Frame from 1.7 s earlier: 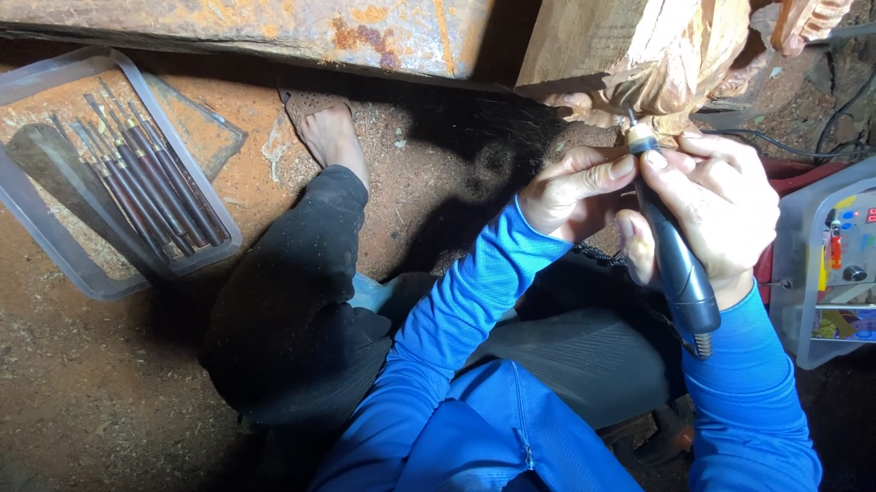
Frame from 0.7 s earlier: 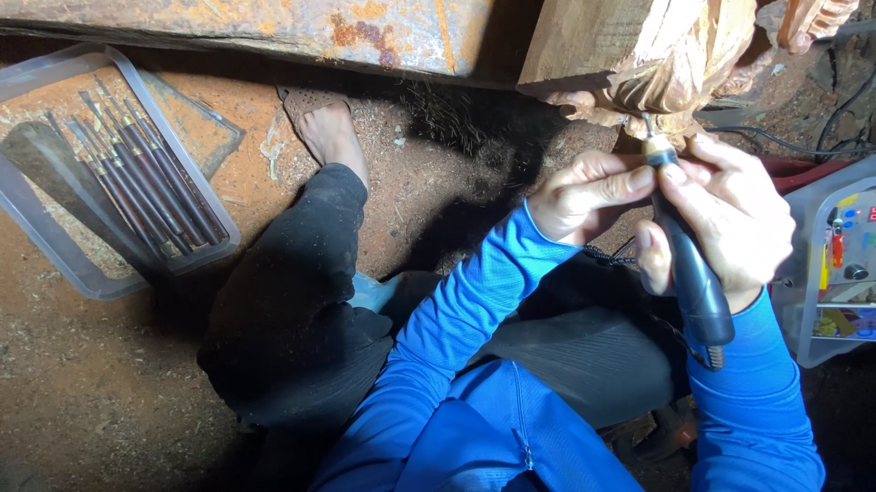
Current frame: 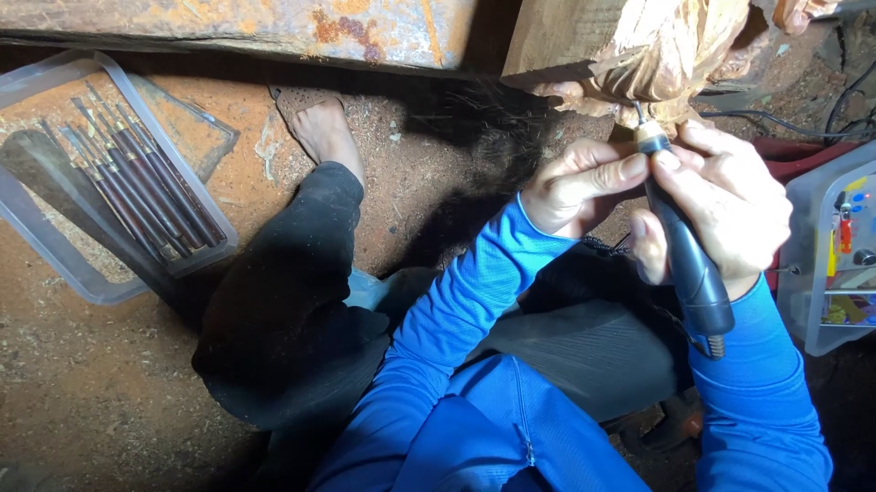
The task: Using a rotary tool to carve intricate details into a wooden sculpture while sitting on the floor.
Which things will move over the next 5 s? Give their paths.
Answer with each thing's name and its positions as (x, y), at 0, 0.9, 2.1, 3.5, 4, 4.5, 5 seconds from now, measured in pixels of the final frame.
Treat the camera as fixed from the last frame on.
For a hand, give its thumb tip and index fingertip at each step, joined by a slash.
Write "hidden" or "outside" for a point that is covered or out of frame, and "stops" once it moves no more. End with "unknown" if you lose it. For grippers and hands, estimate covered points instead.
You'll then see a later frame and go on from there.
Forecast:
black rotary carving tool: (683, 239) (675, 239) (676, 239) (661, 239) stops
left hand: (636, 166)/(665, 169) (627, 174)/(659, 162) (623, 178)/(653, 174) (612, 165)/(638, 158) (612, 169)/(636, 167) (621, 173)/(651, 166) (612, 172)/(635, 170)
right hand: (633, 207)/(659, 154) (619, 214)/(645, 157) (625, 229)/(647, 165) (600, 204)/(625, 151) (603, 204)/(629, 150) (616, 208)/(639, 154) (607, 205)/(632, 151)

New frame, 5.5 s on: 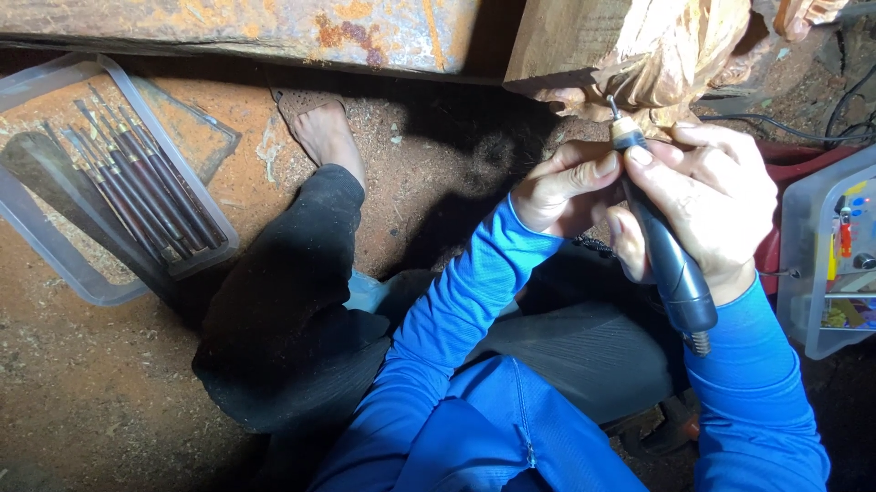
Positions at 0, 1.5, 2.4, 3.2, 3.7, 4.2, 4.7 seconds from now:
black rotary carving tool: (662, 236) (664, 230) (663, 232) (658, 231) (656, 231) (657, 251) (679, 295)
left hand: (613, 165)/(633, 172) (615, 155)/(668, 151) (609, 161)/(642, 159) (605, 160)/(633, 165) (607, 163)/(627, 163) (600, 175)/(619, 184) (628, 195)/(638, 220)
right hand: (602, 201)/(629, 148) (600, 200)/(628, 138) (597, 200)/(623, 143) (595, 198)/(624, 141) (594, 198)/(624, 144) (601, 235)/(617, 174) (629, 289)/(652, 223)

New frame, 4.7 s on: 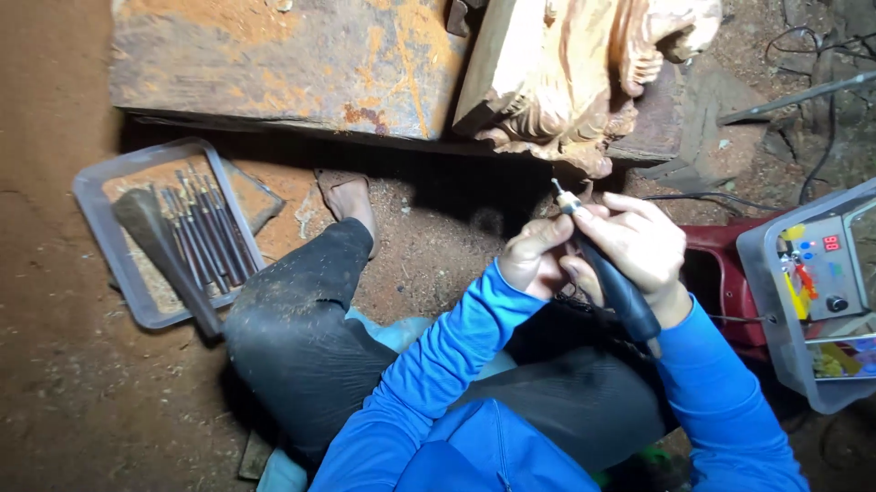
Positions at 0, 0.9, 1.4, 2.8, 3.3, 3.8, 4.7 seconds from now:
black rotary carving tool: (608, 273) (566, 234) (562, 224) stops
left hand: (569, 216)/(577, 231) (527, 179)/(547, 174) (530, 172)/(545, 169) (536, 173)/(553, 172) stops
right hand: (562, 260)/(565, 212) (520, 220)/(524, 179) (513, 205)/(517, 161) stops

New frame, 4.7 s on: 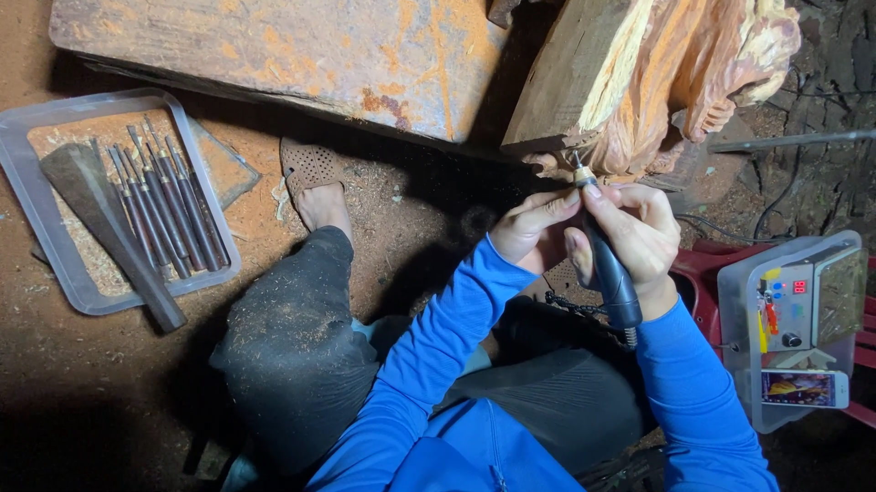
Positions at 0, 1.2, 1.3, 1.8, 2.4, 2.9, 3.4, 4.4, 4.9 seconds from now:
black rotary carving tool: (606, 254) (588, 254) (587, 254) (594, 258) (594, 260) (595, 259) (597, 259) (592, 266) (606, 275)
left hand: (574, 196)/(593, 198) (567, 197)/(582, 208) (571, 193)/(586, 207) (567, 203)/(583, 205) (563, 206)/(580, 208) (566, 205)/(581, 209) (571, 202)/(588, 206) (569, 204)/(582, 215) (591, 211)/(598, 232)
right hand: (569, 231)/(579, 187) (553, 225)/(573, 194) (552, 228)/(573, 191) (555, 221)/(570, 196) (557, 219)/(571, 196) (559, 220)/(571, 196) (559, 219)/(571, 193) (555, 232)/(566, 203) (572, 249)/(586, 212)

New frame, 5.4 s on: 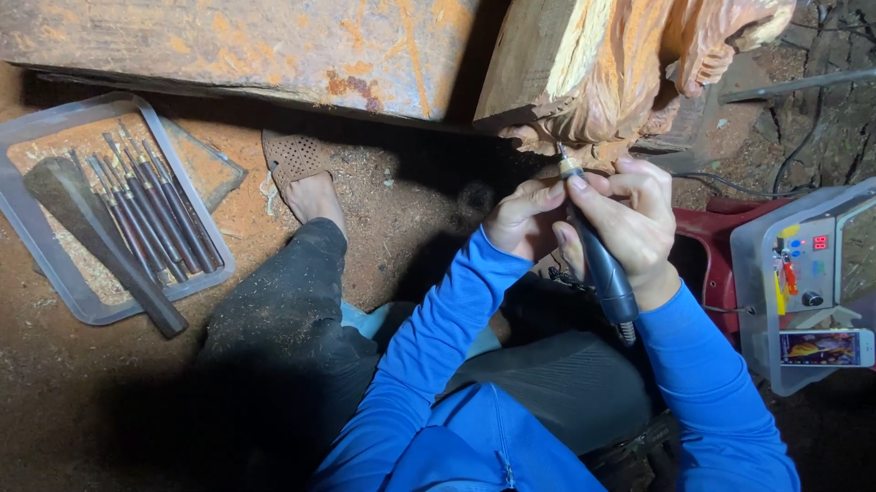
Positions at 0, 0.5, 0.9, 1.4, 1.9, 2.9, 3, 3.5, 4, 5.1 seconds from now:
black rotary carving tool: (598, 249) (611, 252) (613, 251) (599, 248) (633, 255) stops
left hand: (569, 183)/(578, 201) (575, 191)/(584, 208) (576, 195)/(586, 208) (567, 182)/(582, 193) (586, 202)/(595, 216) (587, 198)/(598, 213) (583, 199)/(594, 212) (581, 196)/(595, 207) (587, 199)/(608, 193) (583, 197)/(604, 190)
right hand: (554, 226)/(565, 180) (565, 230)/(577, 183) (568, 227)/(579, 182) (553, 226)/(566, 180) (586, 236)/(599, 186) (587, 231)/(597, 181) (585, 230)/(594, 180) (584, 226)/(594, 178) (591, 226)/(606, 183) (583, 223)/(602, 179)

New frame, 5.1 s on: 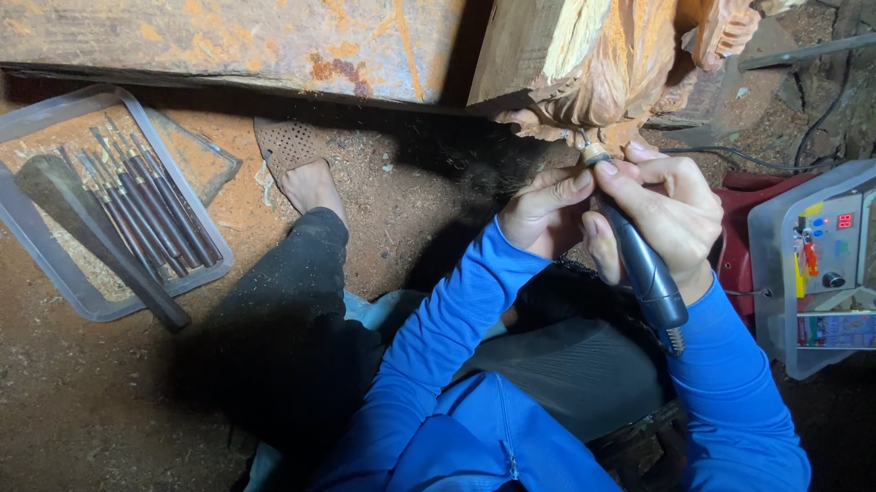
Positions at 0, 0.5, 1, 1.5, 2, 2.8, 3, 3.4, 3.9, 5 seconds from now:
black rotary carving tool: (638, 246) (649, 249) (646, 247) (665, 250) (620, 248) (634, 249) (624, 240) (627, 244) (666, 274) (687, 382)
left hand: (586, 181)/(609, 173) (598, 186)/(624, 180) (591, 183)/(610, 182) (607, 192)/(627, 186) (579, 180)/(598, 185) (579, 191)/(590, 198) (572, 184)/(588, 189) (577, 182)/(592, 187) (624, 211)/(633, 230) (659, 265)/(685, 263)
right hand: (583, 212)/(603, 163) (600, 214)/(618, 163) (593, 215)/(609, 163) (613, 226)/(632, 169) (579, 209)/(587, 165) (586, 224)/(597, 173) (574, 215)/(588, 161) (577, 216)/(589, 166) (615, 264)/(653, 207) (661, 392)/(709, 325)

